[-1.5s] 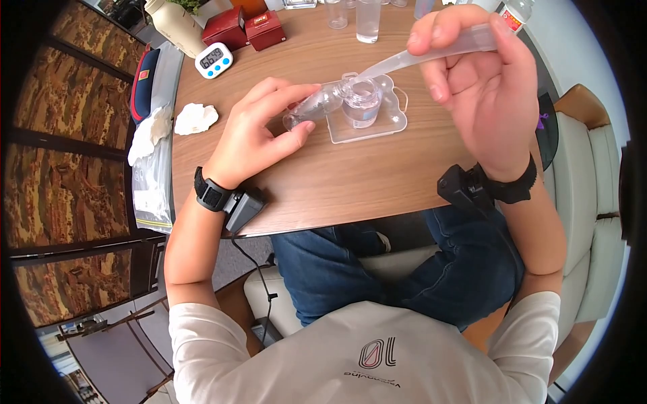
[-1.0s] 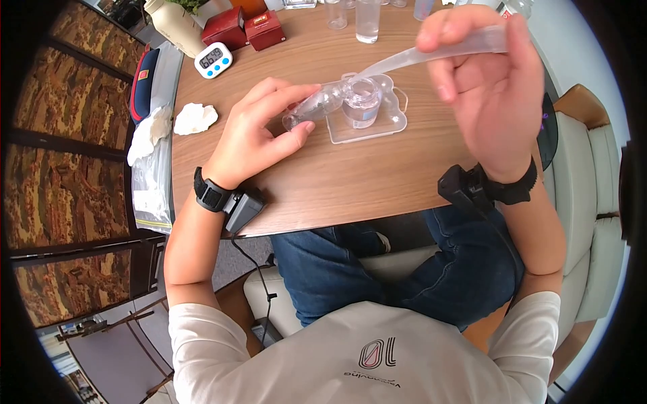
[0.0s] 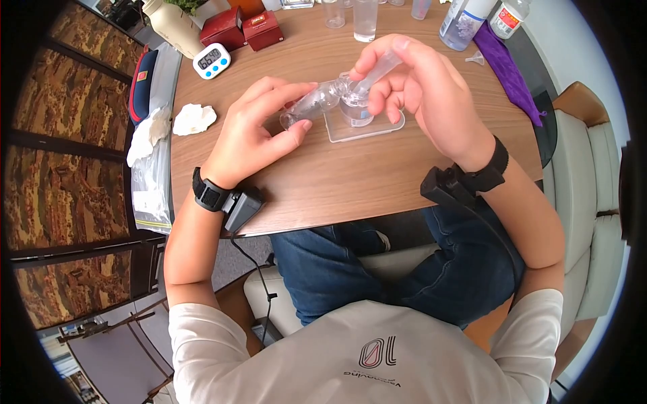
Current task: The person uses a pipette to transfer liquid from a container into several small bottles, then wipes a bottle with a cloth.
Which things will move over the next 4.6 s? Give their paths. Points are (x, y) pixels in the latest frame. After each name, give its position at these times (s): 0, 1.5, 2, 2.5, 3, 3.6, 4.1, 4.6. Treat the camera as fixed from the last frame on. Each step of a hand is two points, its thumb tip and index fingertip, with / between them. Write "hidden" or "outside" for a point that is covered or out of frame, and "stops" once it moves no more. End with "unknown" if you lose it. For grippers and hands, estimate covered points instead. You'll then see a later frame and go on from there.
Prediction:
clear plastic pipette: (375, 73) (369, 73) (413, 57) (419, 51) (390, 63) (375, 70) (440, 46) (421, 56)
right hand: (402, 38)/(363, 67) (390, 33)/(359, 61) (474, 13)/(422, 40) (506, 15)/(439, 37) (440, 14)/(390, 51) (401, 26)/(364, 66) (529, 20)/(483, 40) (512, 15)/(453, 44)

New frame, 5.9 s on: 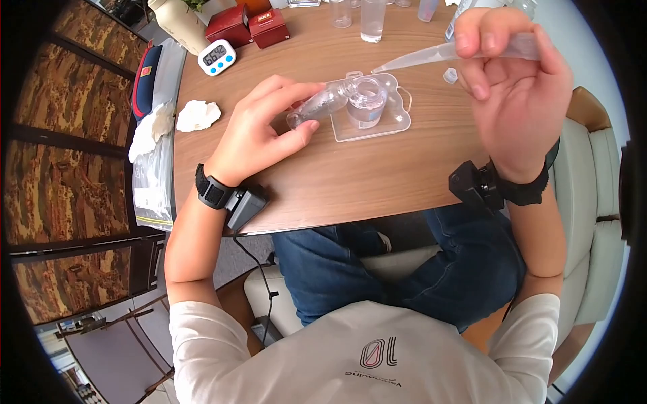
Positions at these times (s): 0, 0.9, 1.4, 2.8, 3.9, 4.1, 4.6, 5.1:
clear plastic pipette: (455, 49) (436, 57) (385, 72) (428, 57) (389, 76) (411, 68) (418, 67) (442, 56)
right hand: (543, 30)/(492, 49) (527, 27)/(464, 45) (406, 30)/(375, 72) (516, 20)/(452, 42) (407, 34)/(378, 79) (467, 21)/(422, 59) (492, 21)/(445, 55) (533, 23)/(480, 50)

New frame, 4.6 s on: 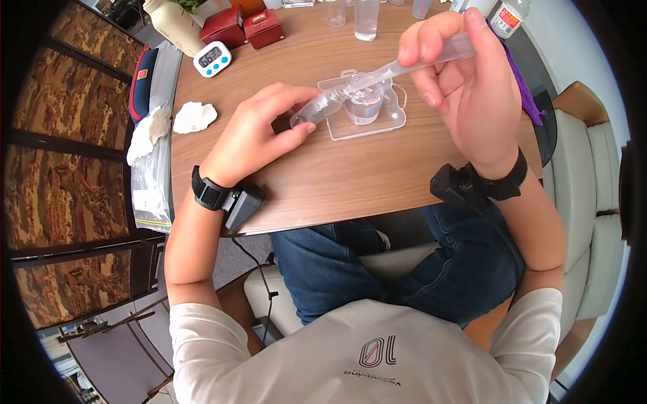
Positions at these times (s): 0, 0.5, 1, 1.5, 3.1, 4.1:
clear plastic pipette: (409, 64) (433, 51) (380, 72) (377, 74) (414, 61) (375, 72)
right hand: (483, 15)/(436, 51) (525, 15)/(470, 44) (403, 21)/(372, 68) (400, 35)/(371, 69) (504, 12)/(443, 48) (394, 31)/(367, 69)

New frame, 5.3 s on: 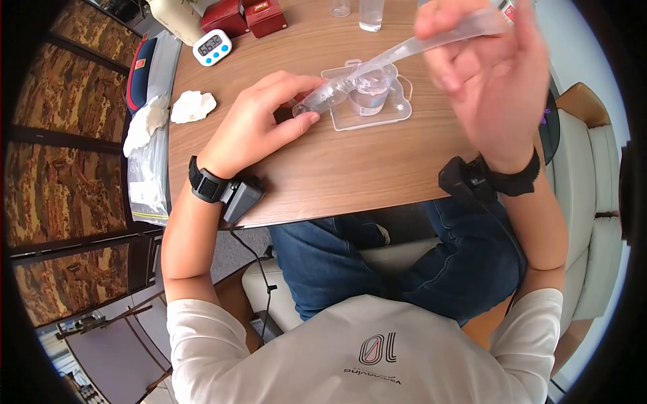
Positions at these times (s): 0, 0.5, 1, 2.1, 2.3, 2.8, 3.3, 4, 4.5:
clear plastic pipette: (423, 43) (388, 56) (398, 56) (405, 42) (441, 25) (407, 62) (396, 67) stops
small clear plastic bottle: (323, 96) (326, 95) (326, 94) (316, 100) (310, 86) (289, 82) (290, 93) stops
left hand: (311, 116)/(320, 83) (313, 117)/(322, 84) (312, 115)/(320, 82) (306, 116)/(315, 85) (301, 112)/(304, 78) (286, 100)/(281, 65) (259, 131)/(248, 92) (277, 222)/(254, 190) (211, 268)/(188, 242)
right hand: (535, 5)/(460, 23) outside/(382, 50) (428, 17)/(396, 47) outside/(451, 21) (545, 2)/(497, 16) (433, 8)/(410, 33) (449, 49)/(413, 46) (488, 108)/(492, 93) (579, 185)/(580, 173)

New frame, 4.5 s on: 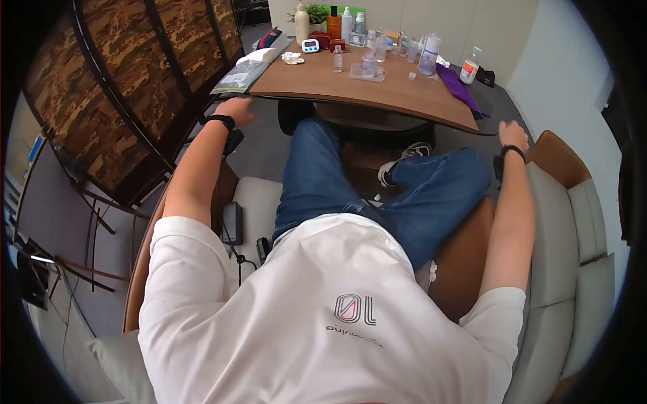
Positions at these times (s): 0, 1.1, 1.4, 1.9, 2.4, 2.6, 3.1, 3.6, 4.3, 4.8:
clear plastic pipette: (375, 52) (375, 52) (375, 52) (375, 52) (375, 52) (375, 52) (375, 52) (375, 52) (372, 50) (397, 42)
small clear plastic bottle: (338, 60) (338, 60) (338, 60) (338, 60) (338, 60) (338, 60) (338, 60) (337, 60) (339, 60) (351, 62)
left hand: (251, 119)/(251, 99) (220, 160)/(209, 164) (223, 169)/(209, 170) (247, 130)/(239, 130) (334, 68)/(319, 55) (334, 69)/(319, 57) (333, 70)/(325, 60) (341, 63)/(334, 54) (342, 62)/(338, 55) (349, 65)/(349, 54)
right hand: (503, 123)/(510, 126) (440, 171)/(442, 177) (427, 197)/(426, 196) (421, 194)/(420, 194) (440, 152)/(440, 153) (448, 142)/(447, 146) (420, 123)/(418, 126) (395, 42)/(386, 45) (379, 38)/(369, 46) (419, 28)/(404, 33)

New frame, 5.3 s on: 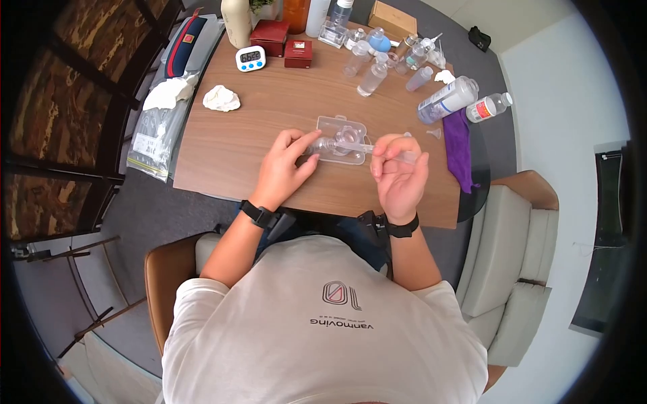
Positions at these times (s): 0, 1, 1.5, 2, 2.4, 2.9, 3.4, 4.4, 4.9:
clear plastic pipette: (376, 150) (360, 136) (358, 136) (347, 127) (347, 127) (357, 140) (363, 137) (387, 123) (384, 124)
small clear plastic bottle: (320, 146) (312, 145) (311, 140) (306, 128) (302, 127) (312, 123) (317, 127) (317, 137) (317, 138)
left hand: (315, 157)/(318, 133) (313, 155)/(314, 132) (312, 151)/(309, 130) (310, 137)/(301, 120) (306, 133)/(303, 119) (309, 135)/(312, 114) (315, 140)/(322, 119) (313, 147)/(325, 127) (313, 148)/(325, 128)
right hand: (431, 152)/(393, 154) (392, 126)/(367, 130) (376, 129)/(355, 126) (395, 106)/(376, 108) (390, 120)/(377, 115) (364, 149)/(356, 129) (376, 132)/(359, 144) (436, 116)/(409, 120) (432, 116)/(403, 118)

